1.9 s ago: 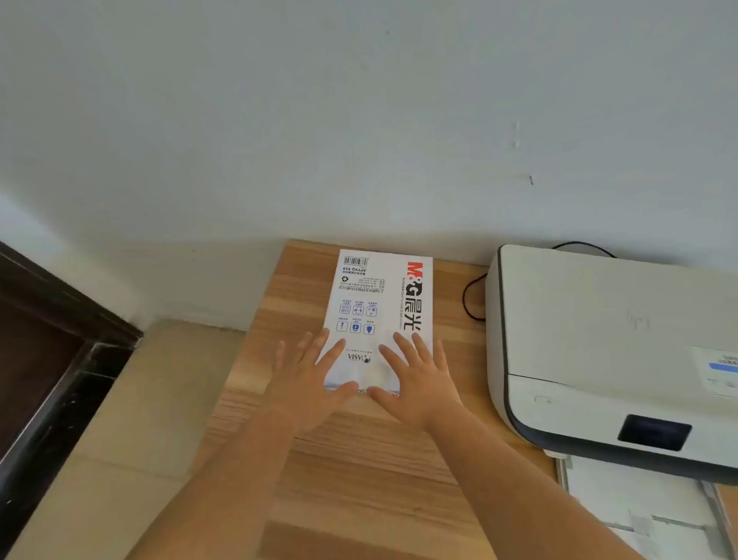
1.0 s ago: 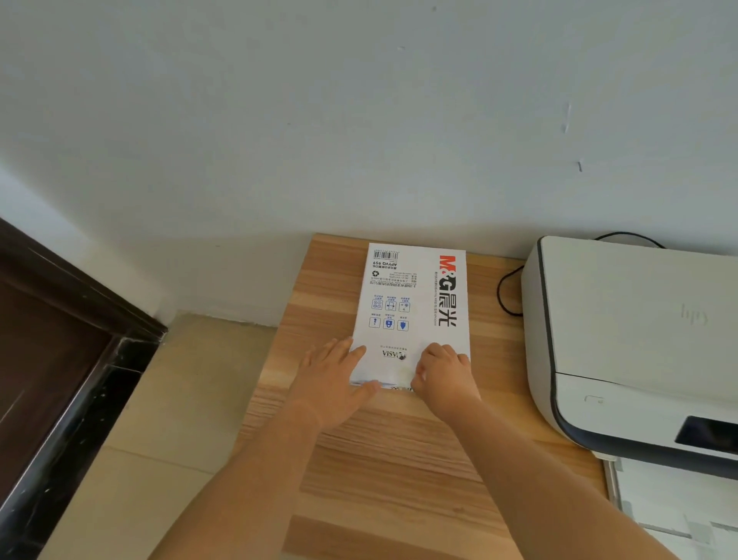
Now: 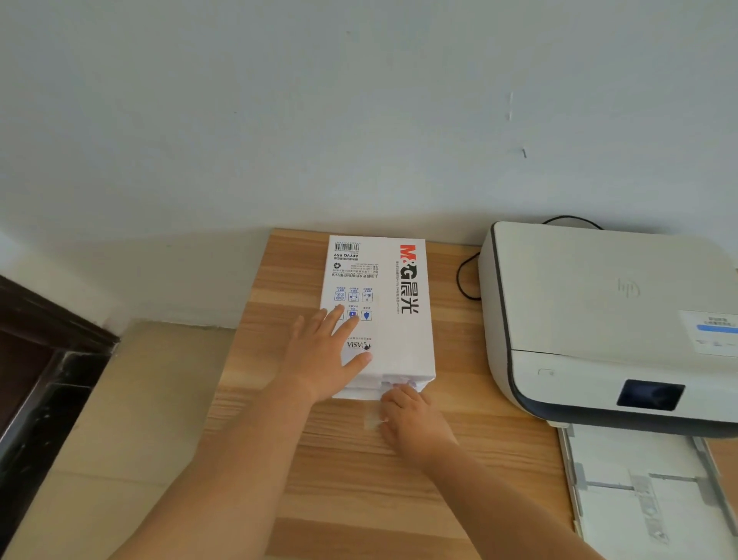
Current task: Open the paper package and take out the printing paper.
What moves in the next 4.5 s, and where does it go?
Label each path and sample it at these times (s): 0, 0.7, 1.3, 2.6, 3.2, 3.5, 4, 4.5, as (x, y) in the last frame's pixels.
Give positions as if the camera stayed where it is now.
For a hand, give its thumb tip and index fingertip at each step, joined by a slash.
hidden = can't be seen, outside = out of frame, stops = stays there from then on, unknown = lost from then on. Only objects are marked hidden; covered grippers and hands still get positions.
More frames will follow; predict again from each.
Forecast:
left hand: (368, 350)/(355, 312) (361, 370)/(348, 331) (387, 381)/(376, 333) (385, 347)/(371, 354) (356, 347)/(354, 318) (351, 401)/(344, 376) (373, 368)/(367, 355) (367, 360)/(361, 358)
right hand: (386, 428)/(386, 427) (396, 384)/(416, 341) (434, 400)/(445, 352) (403, 377)/(407, 351) (397, 342)/(397, 341) stops

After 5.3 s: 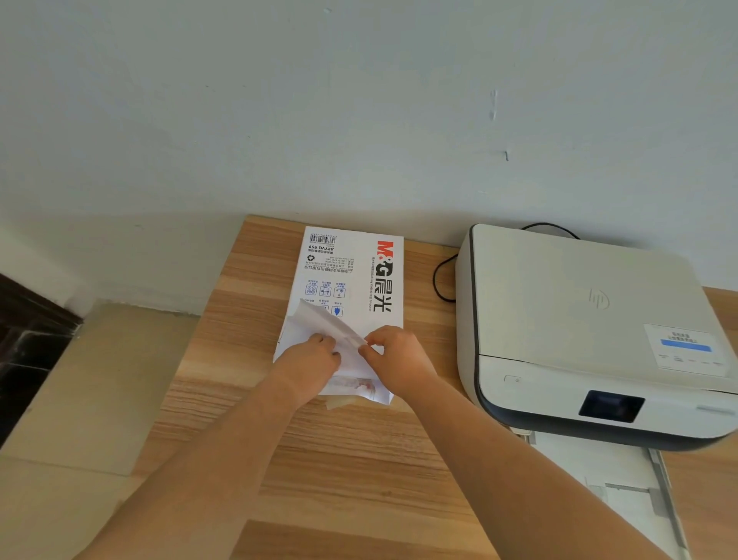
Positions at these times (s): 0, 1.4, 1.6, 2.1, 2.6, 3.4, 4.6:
white M&G paper package: (345, 307) (340, 310) (340, 312) (337, 314) (331, 317) (334, 327) (349, 356)
left hand: (316, 363)/(327, 354) (313, 364)/(329, 354) (315, 364)/(333, 351) (319, 373)/(333, 357) (298, 419)/(315, 400) (294, 476)/(309, 453) (285, 412)/(277, 397)
right hand: (362, 343)/(363, 341) (360, 347)/(361, 345) (361, 347)/(361, 347) (358, 353)/(357, 351) (354, 377)/(357, 362) (392, 396)/(404, 388) (394, 420)/(407, 404)

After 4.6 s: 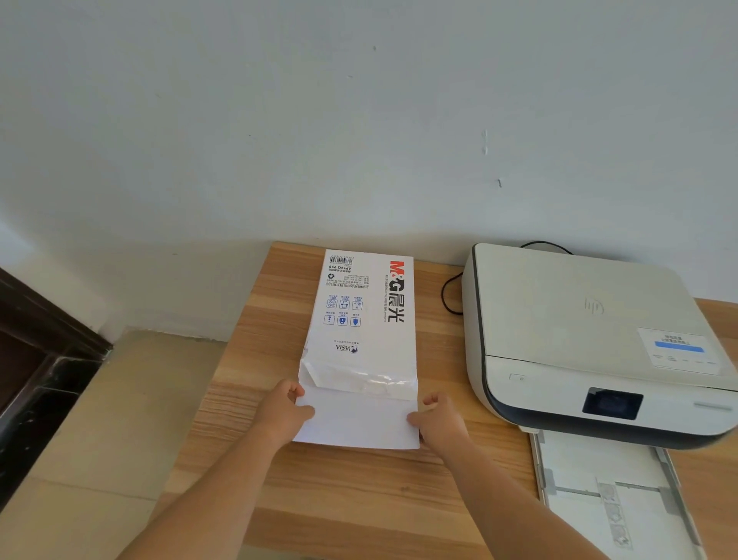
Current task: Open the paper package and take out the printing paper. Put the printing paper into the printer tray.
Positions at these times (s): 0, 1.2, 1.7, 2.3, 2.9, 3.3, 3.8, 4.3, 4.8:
stack of white printing paper: (357, 419) (353, 434) (349, 442) (353, 454) (343, 489) (329, 426) (379, 387) (474, 399) (663, 418)
left hand: (311, 409)/(304, 396) (310, 422)/(312, 393) (296, 436)/(306, 403) (292, 463)/(301, 434) (270, 495)/(278, 463) (246, 459)/(251, 404) (316, 412)/(307, 367) (411, 425)/(403, 380) (607, 448)/(592, 397)
right hand: (410, 417)/(422, 404) (395, 426)/(401, 399) (400, 442)/(403, 417) (412, 467)/(412, 447) (419, 502)/(414, 481) (416, 434)/(410, 389) (456, 416)/(469, 363) (549, 422)/(554, 376) outside/(735, 389)

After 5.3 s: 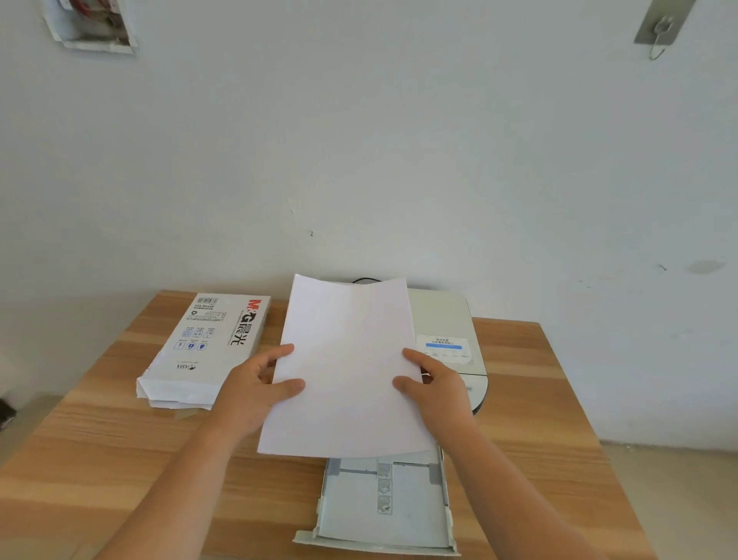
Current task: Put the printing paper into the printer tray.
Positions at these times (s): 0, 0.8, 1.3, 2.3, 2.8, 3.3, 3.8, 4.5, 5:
stack of white printing paper: (348, 367) (390, 405) (385, 484) (390, 532) (390, 534) (389, 521) (388, 503) (385, 492) (388, 479)
left hand: (303, 383)/(294, 347) (349, 418)/(337, 385) (341, 502)/(331, 465) (345, 559)/(337, 524) outside/(337, 527) (343, 550)/(336, 518) (341, 523)/(337, 496) (323, 517)/(327, 494) (326, 490)/(331, 468)
right hand: (398, 378)/(403, 350) (439, 415)/(442, 386) (432, 500)/(437, 471) (439, 555)/(442, 528) (439, 559)/(442, 534) (436, 544)/(439, 522) (438, 517)/(437, 500) (442, 518)/(432, 501) (442, 483)/(432, 471)

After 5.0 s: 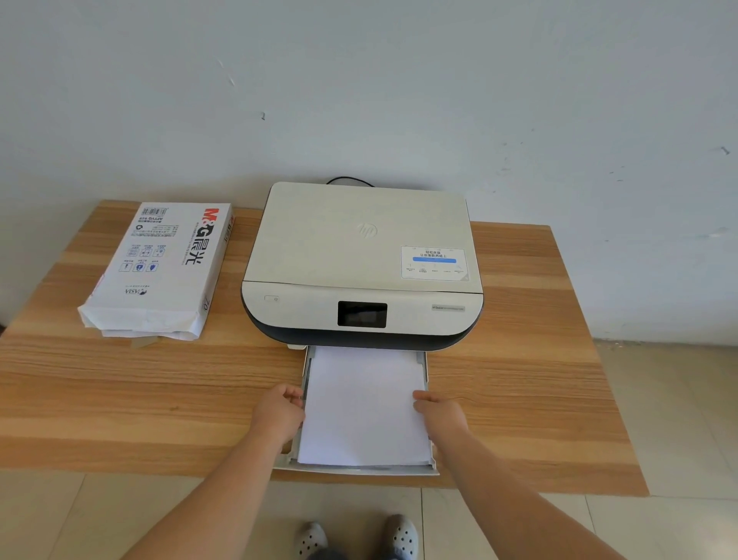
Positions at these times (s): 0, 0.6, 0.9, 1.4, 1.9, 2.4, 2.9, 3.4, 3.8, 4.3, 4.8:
left hand: (299, 417)/(304, 395) (302, 407)/(307, 388) (306, 405)/(313, 388) (325, 444)/(347, 395) (325, 448)/(345, 393) (328, 449)/(346, 392) (326, 448)/(345, 392) (324, 448)/(348, 393) stops
right hand: (423, 407)/(414, 394) (419, 396)/(414, 383) (419, 404)/(417, 392) (391, 440)/(379, 383) (399, 456)/(384, 393) (402, 458)/(386, 394) (398, 457)/(384, 398) (399, 456)/(385, 396) (396, 456)/(385, 395) (395, 456)/(384, 392) (391, 450)/(385, 395)

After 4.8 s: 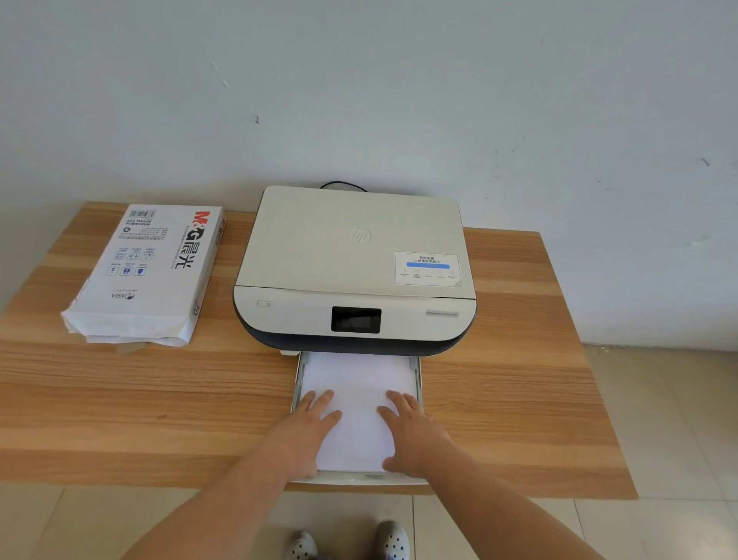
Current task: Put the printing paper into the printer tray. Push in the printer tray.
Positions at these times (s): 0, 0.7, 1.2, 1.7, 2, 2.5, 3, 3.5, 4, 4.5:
left hand: (311, 453)/(344, 401) (286, 381)/(276, 384) (301, 386)/(295, 391) (298, 386)/(296, 399) (298, 387)/(296, 395) (299, 384)/(297, 396) (297, 388)/(297, 394) (295, 390)/(295, 395) (294, 396)/(296, 394) (328, 400)/(313, 393)
right hand: (385, 457)/(379, 401) (429, 390)/(430, 409) (422, 394)/(423, 410) (424, 397)/(420, 407) (422, 396)/(418, 406) (424, 397)/(420, 407) (430, 405)/(422, 406) (426, 399)/(421, 408) (428, 402)/(420, 406) (405, 402)/(416, 402)

